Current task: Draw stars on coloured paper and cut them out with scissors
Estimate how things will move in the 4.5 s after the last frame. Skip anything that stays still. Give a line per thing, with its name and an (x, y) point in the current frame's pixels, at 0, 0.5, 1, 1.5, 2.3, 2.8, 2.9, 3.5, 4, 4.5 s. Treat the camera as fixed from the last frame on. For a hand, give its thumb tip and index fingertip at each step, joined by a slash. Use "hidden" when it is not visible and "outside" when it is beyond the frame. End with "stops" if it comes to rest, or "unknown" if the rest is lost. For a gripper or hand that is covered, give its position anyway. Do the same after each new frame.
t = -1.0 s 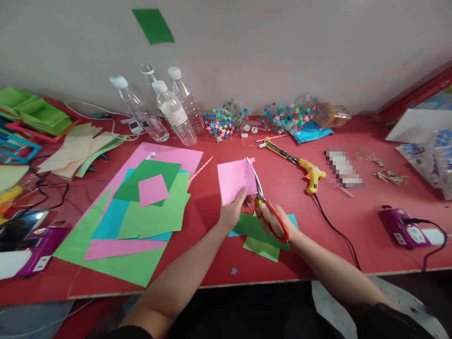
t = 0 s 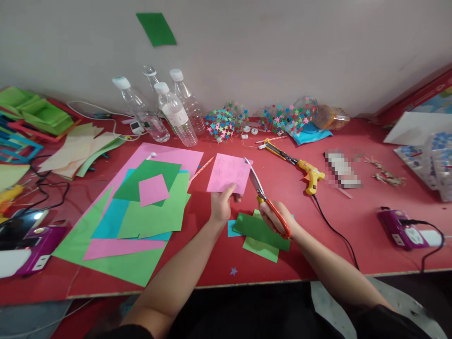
pink paper square with drawn stars: (230, 174) (228, 161) (215, 168) (214, 168) (218, 157) (219, 157) (219, 157) (220, 157) (218, 158) (220, 161)
scissors with red and yellow handles: (264, 199) (265, 197) (255, 207) (255, 208) (256, 206) stops
left hand: (236, 183)/(237, 190) (235, 178)/(233, 180) (231, 177)/(234, 182) (230, 176)/(231, 181) (224, 172)/(226, 178) (223, 169)/(225, 177) (222, 169)/(225, 177) (222, 169)/(225, 174) (222, 170)/(225, 174) (223, 172)/(224, 170)
right hand: (258, 202)/(265, 216) (259, 200)/(267, 214) (248, 210)/(257, 223) (248, 211)/(259, 224) (250, 209)/(259, 223) (251, 209)/(263, 222) (251, 210)/(263, 222) (251, 211)/(264, 221) (251, 208)/(261, 221) (254, 211)/(266, 222)

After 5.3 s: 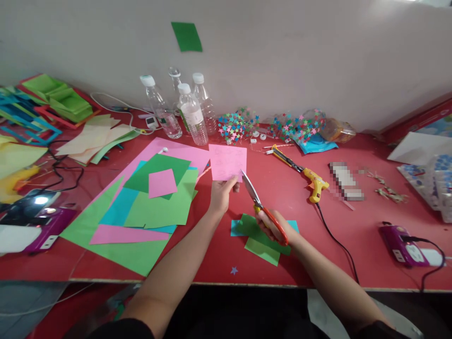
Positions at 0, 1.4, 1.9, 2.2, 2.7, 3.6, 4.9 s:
pink paper square with drawn stars: (228, 163) (227, 165) (232, 157) (237, 154) (244, 160) (246, 164) (251, 168)
left hand: (234, 173)/(237, 174) (239, 177)/(240, 185) (240, 174)/(240, 179) (233, 172)/(233, 177) stops
right hand: (256, 210)/(260, 224) (254, 211)/(262, 224) (253, 211)/(263, 223) (253, 211)/(264, 222) (260, 212)/(269, 224) stops

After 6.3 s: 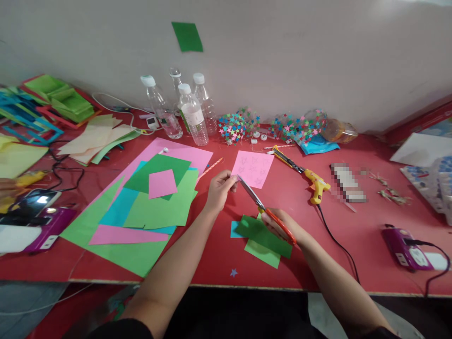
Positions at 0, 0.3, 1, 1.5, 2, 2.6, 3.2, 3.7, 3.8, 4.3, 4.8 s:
pink paper square with drawn stars: (252, 169) (247, 161) (242, 160) (242, 160) (247, 164) (253, 169) (254, 177) (252, 182) stops
right hand: (258, 213)/(270, 225) (259, 211)/(264, 227) (258, 208)/(261, 225) (258, 209)/(263, 225) stops

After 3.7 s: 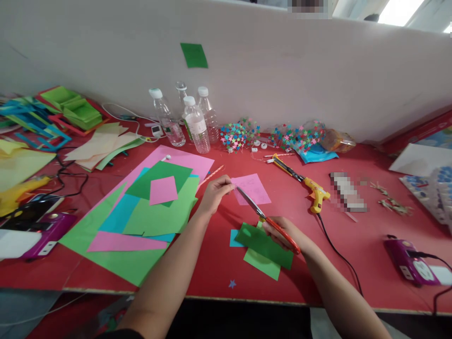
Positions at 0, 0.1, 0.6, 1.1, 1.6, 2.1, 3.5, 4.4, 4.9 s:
pink paper square with drawn stars: (252, 189) (252, 189) (251, 190) (251, 190) (250, 191) hidden (256, 180) (254, 190) (238, 191)

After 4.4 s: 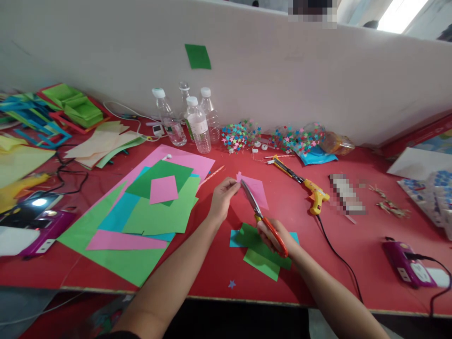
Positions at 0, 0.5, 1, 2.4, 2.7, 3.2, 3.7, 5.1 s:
pink paper square with drawn stars: (254, 191) (239, 191) (240, 193) (242, 194) (241, 194) (242, 194) (241, 195) (253, 196)
left hand: (236, 180)/(237, 177) (234, 178)/(234, 181) (238, 182)/(238, 188) (239, 182)/(238, 189) (239, 181)/(237, 188) (239, 181)/(238, 187) (237, 181)/(235, 187) (240, 182)/(240, 186)

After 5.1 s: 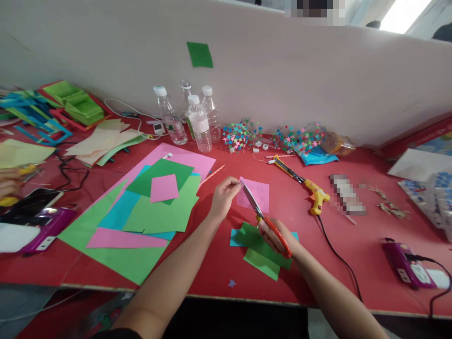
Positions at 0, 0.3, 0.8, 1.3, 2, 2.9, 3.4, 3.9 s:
pink paper square with drawn stars: (254, 195) (253, 195) (251, 196) (251, 197) (282, 186) (281, 188) (267, 199) (260, 201)
scissors with red and yellow handles: (262, 218) (263, 218) (263, 217) (273, 210) (309, 192) (305, 194) (297, 196) (289, 199)
left hand: (241, 181)/(241, 185) (240, 181)/(241, 184) (238, 181)/(239, 183) (238, 181)/(239, 178) (248, 187)/(246, 181) (260, 192)/(259, 184) (259, 198)/(260, 196) (264, 203)/(264, 202)
right hand: (258, 219)/(262, 234) (257, 219)/(265, 233) (257, 220)/(266, 233) (264, 213)/(270, 225) (292, 197)/(297, 208) (291, 198)/(296, 207) (282, 200)/(286, 208) (276, 204)/(278, 206)

